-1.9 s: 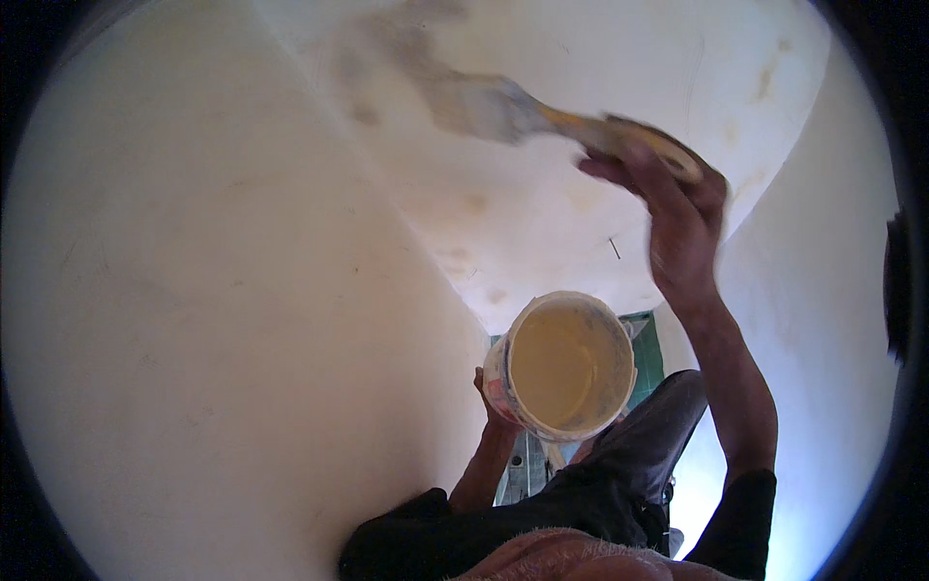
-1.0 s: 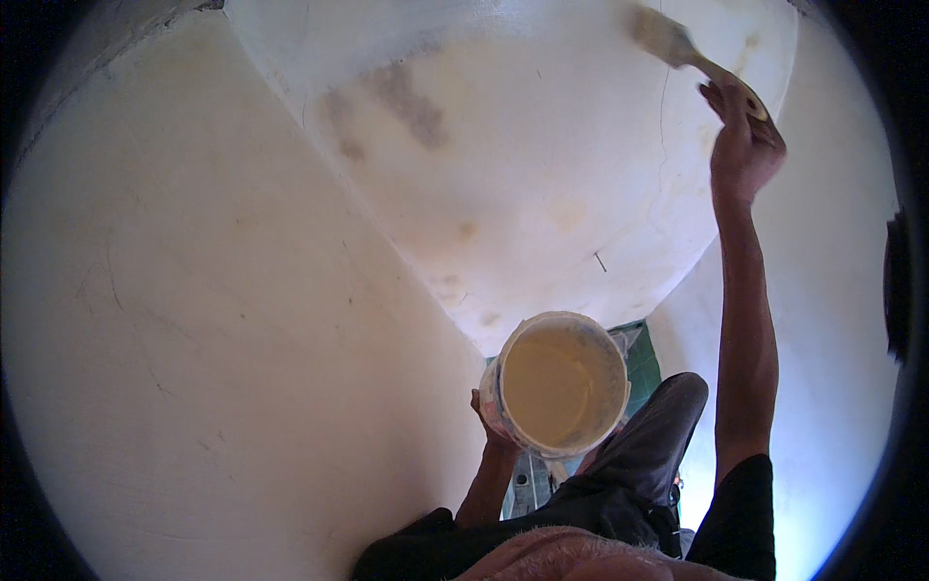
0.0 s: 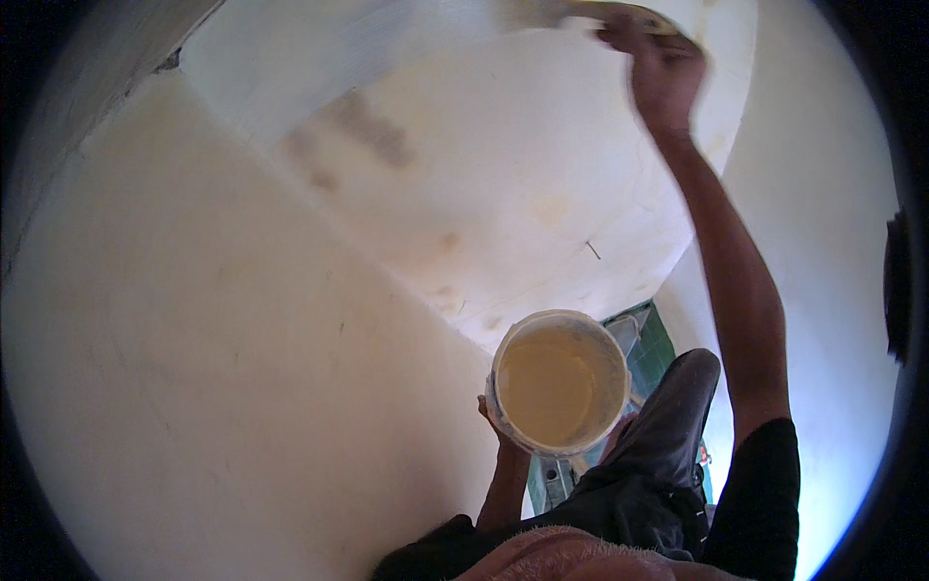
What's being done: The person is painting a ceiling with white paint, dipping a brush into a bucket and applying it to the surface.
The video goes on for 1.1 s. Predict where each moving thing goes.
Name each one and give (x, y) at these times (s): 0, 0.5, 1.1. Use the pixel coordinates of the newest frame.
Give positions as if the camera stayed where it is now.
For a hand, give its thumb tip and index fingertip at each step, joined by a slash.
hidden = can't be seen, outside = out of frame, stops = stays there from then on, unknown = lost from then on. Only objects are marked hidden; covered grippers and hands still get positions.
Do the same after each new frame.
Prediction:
wooden-handled paintbrush: (584, 12) (338, 69) (304, 101)
right hand: (625, 12)/(607, 16) (349, 75)/(359, 59) (310, 96)/(314, 97)

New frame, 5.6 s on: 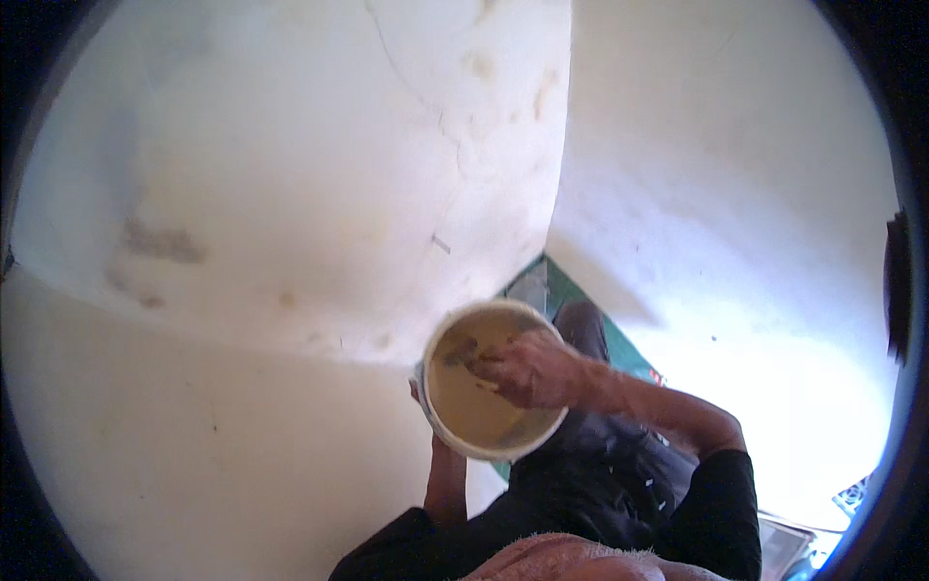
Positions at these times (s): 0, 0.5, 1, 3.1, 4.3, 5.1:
wooden-handled paintbrush: (467, 354) (571, 358) (645, 309) outside outside outside
right hand: (503, 387)/(481, 367) (591, 356)/(582, 348) (682, 289)/(669, 297) unknown

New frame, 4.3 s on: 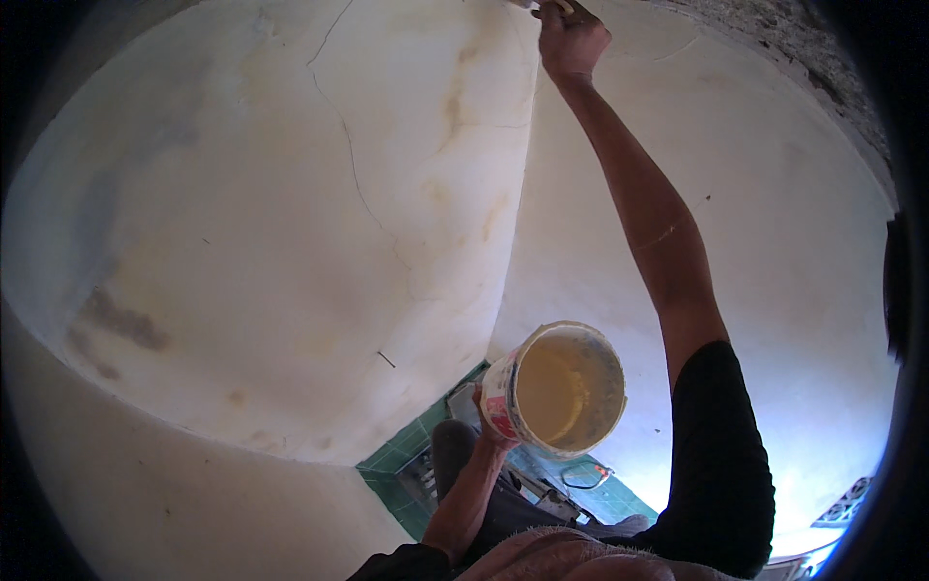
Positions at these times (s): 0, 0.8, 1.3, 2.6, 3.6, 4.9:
wooden-handled paintbrush: (543, 4) (563, 9) outside (526, 16) (553, 8) (564, 421)
white paint bucket with red label: (555, 389) (553, 391) (555, 392) (560, 392) (556, 389) (569, 444)
left hand: (469, 383)/(519, 358) (472, 385)/(522, 359) (475, 380)/(522, 356) (478, 383)/(529, 357) (477, 386)/(520, 361) (504, 384)/(541, 383)
right hand: (555, 3)/outside (582, 11)/(578, 13) outside (556, 19)/(550, 22) (586, 9)/(575, 13) (582, 449)/(570, 432)

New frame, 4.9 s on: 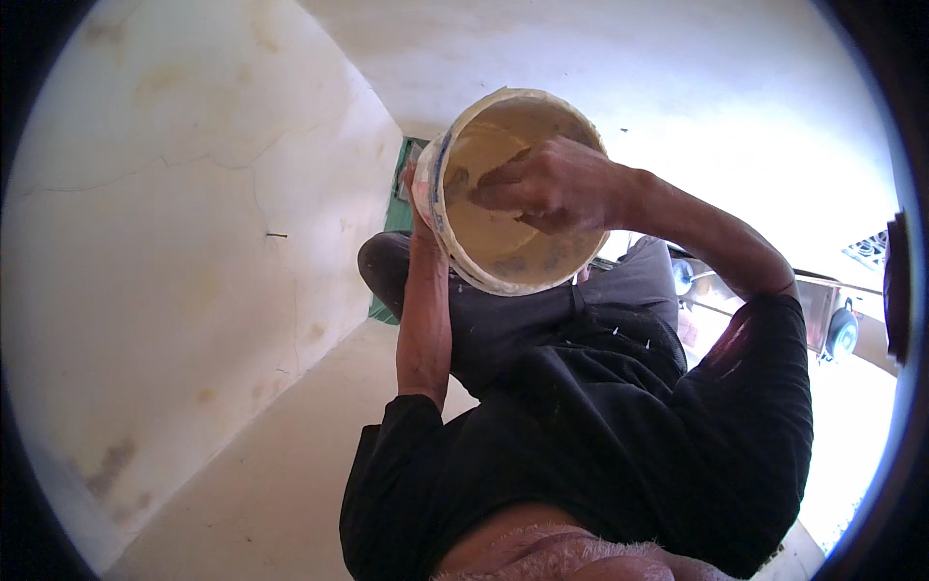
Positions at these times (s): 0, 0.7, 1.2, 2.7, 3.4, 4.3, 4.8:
wooden-handled paintbrush: (464, 186) (544, 124) (584, 120) (553, 88) (522, 138) (534, 114) (552, 147)
white paint bucket with red label: (515, 192) (503, 166) (487, 154) (487, 154) (449, 153) (478, 148) (484, 156)
left hand: (394, 168)/(439, 139) (386, 174)/(442, 129) (385, 176)/(434, 133) (378, 176)/(426, 128) (386, 189)/(405, 148) (375, 180)/(422, 132) (387, 179)/(438, 139)
right hand: (513, 210)/(481, 197) (592, 112)/(574, 107) (629, 122)/(616, 109) (589, 110)/(584, 83) (545, 107)/(527, 109) (586, 92)/(563, 87) (592, 125)/(574, 120)

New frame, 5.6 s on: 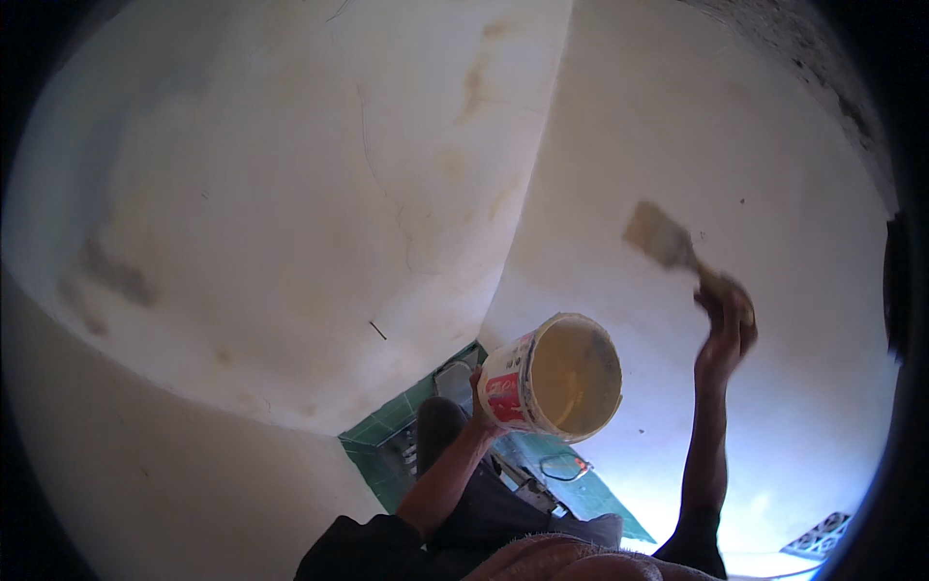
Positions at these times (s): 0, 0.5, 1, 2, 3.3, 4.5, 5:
wooden-handled paintbrush: (694, 263) (641, 29) (504, 2) (538, 9) outside (511, 61) (639, 366)
right hand: (735, 297)/(725, 280) (660, 35)/(654, 34) (530, 14)/(519, 8) (558, 14)/(548, 12) outside (568, 79)/(549, 60) (670, 380)/(667, 364)

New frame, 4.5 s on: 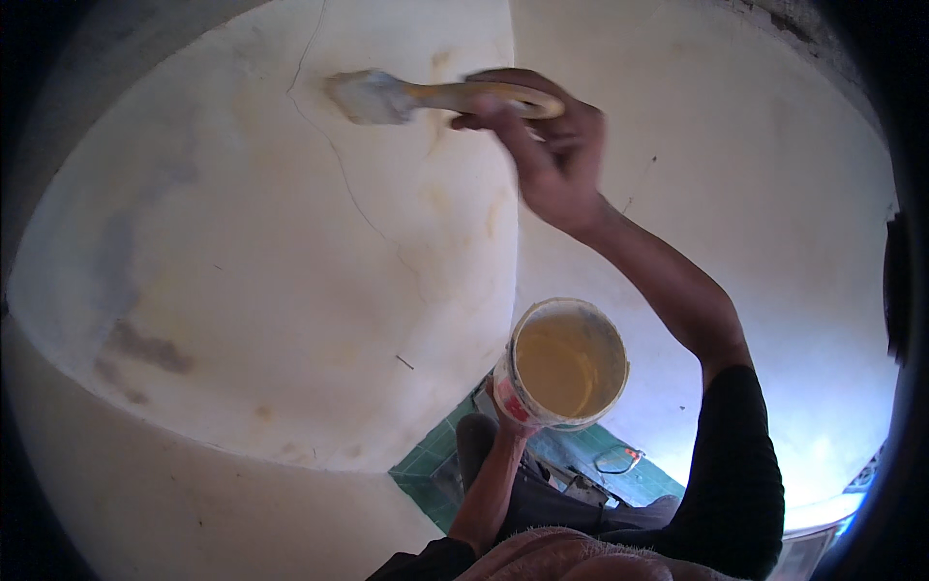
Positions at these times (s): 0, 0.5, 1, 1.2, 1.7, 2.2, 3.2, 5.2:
wooden-handled paintbrush: (436, 96) (642, 346) (576, 381) (576, 405) (638, 381) (648, 364) (660, 360) (444, 68)
white paint bucket with red label: (562, 365) (575, 383) (586, 397) (589, 402) (590, 392) (590, 384) (590, 373) (581, 369)
right hand: (487, 97)/(470, 84) (676, 353)/(670, 338) (595, 408)/(579, 391) (597, 423)/(581, 409) (656, 392)/(654, 378) (660, 381)/(661, 360) (695, 357)/(686, 350) (486, 67)/(474, 67)

